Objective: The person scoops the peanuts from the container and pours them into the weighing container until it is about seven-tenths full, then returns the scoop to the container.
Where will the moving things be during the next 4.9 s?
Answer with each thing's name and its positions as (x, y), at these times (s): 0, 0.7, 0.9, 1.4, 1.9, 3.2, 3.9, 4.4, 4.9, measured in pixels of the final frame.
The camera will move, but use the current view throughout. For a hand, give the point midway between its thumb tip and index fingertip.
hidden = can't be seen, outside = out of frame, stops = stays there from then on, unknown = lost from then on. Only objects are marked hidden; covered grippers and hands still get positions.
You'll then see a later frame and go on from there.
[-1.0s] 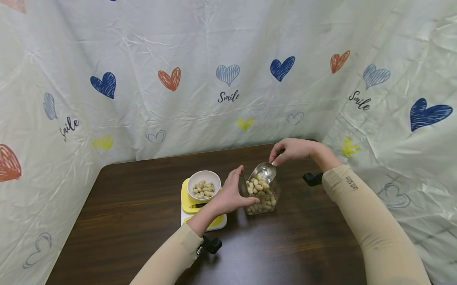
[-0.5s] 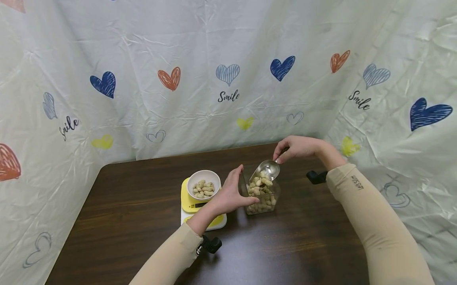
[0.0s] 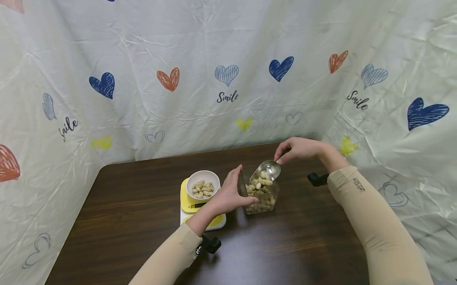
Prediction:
metal scoop: (268, 170) (266, 167) (260, 167) (242, 166) (230, 164) (226, 161) (252, 158) (266, 166) (261, 174)
left hand: (256, 182) (238, 178) (222, 177) (203, 183) (204, 185) (204, 185) (215, 177) (246, 183) (254, 181)
right hand: (283, 162) (281, 160) (276, 160) (259, 159) (247, 158) (243, 153) (272, 150) (284, 156) (277, 165)

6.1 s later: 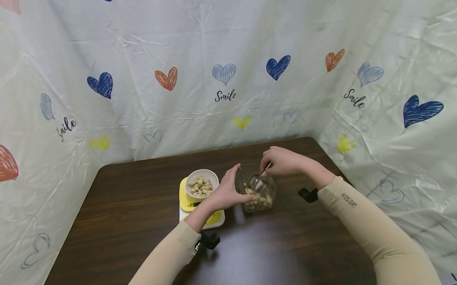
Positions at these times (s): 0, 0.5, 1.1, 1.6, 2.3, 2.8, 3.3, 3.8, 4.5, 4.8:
metal scoop: (259, 181) (260, 177) (262, 174) (261, 177) (260, 175) (260, 176) (259, 172) (260, 172) (263, 170) (264, 167)
right hand: (270, 175) (274, 168) (276, 164) (273, 167) (272, 164) (272, 165) (272, 161) (273, 161) (277, 159) (278, 158)

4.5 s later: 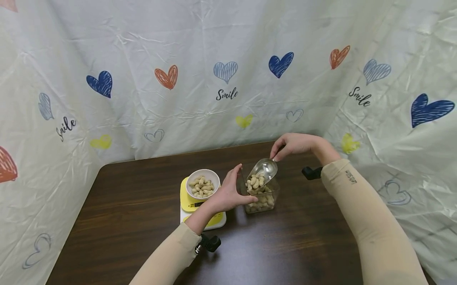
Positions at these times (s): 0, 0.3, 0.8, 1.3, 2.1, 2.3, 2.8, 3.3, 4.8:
metal scoop: (265, 170) (266, 167) (258, 165) (242, 165) (226, 169) (225, 169) (225, 166) (239, 159) hidden
left hand: (255, 181) (253, 180) (228, 174) (202, 176) (203, 186) stops
right hand: (280, 160) (281, 158) (275, 157) (261, 157) (244, 161) (241, 160) (243, 155) (260, 148) unknown

